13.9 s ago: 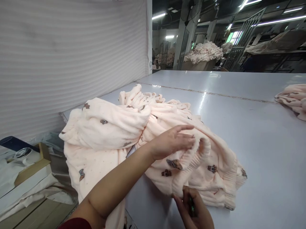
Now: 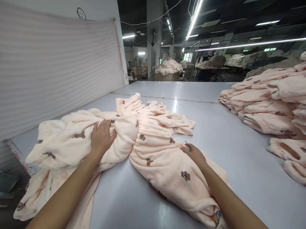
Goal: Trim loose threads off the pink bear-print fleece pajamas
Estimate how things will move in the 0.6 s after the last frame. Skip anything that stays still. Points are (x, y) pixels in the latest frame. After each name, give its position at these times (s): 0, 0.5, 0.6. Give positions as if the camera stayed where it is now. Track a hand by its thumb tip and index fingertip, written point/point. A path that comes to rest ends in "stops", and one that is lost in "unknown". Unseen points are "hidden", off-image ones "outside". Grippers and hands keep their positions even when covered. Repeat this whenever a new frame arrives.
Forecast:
green thread snips: (188, 147) (258, 205) (247, 208)
pink bear-print fleece pajama pants: (84, 140) (86, 149) (86, 149)
pink bear-print fleece pajama pants: (175, 169) (185, 173) (183, 174)
left hand: (114, 130)/(111, 120) (199, 225)/(200, 196) outside/(221, 205)
right hand: (184, 144)/(185, 144) (240, 195)/(239, 195) (232, 201)/(225, 196)

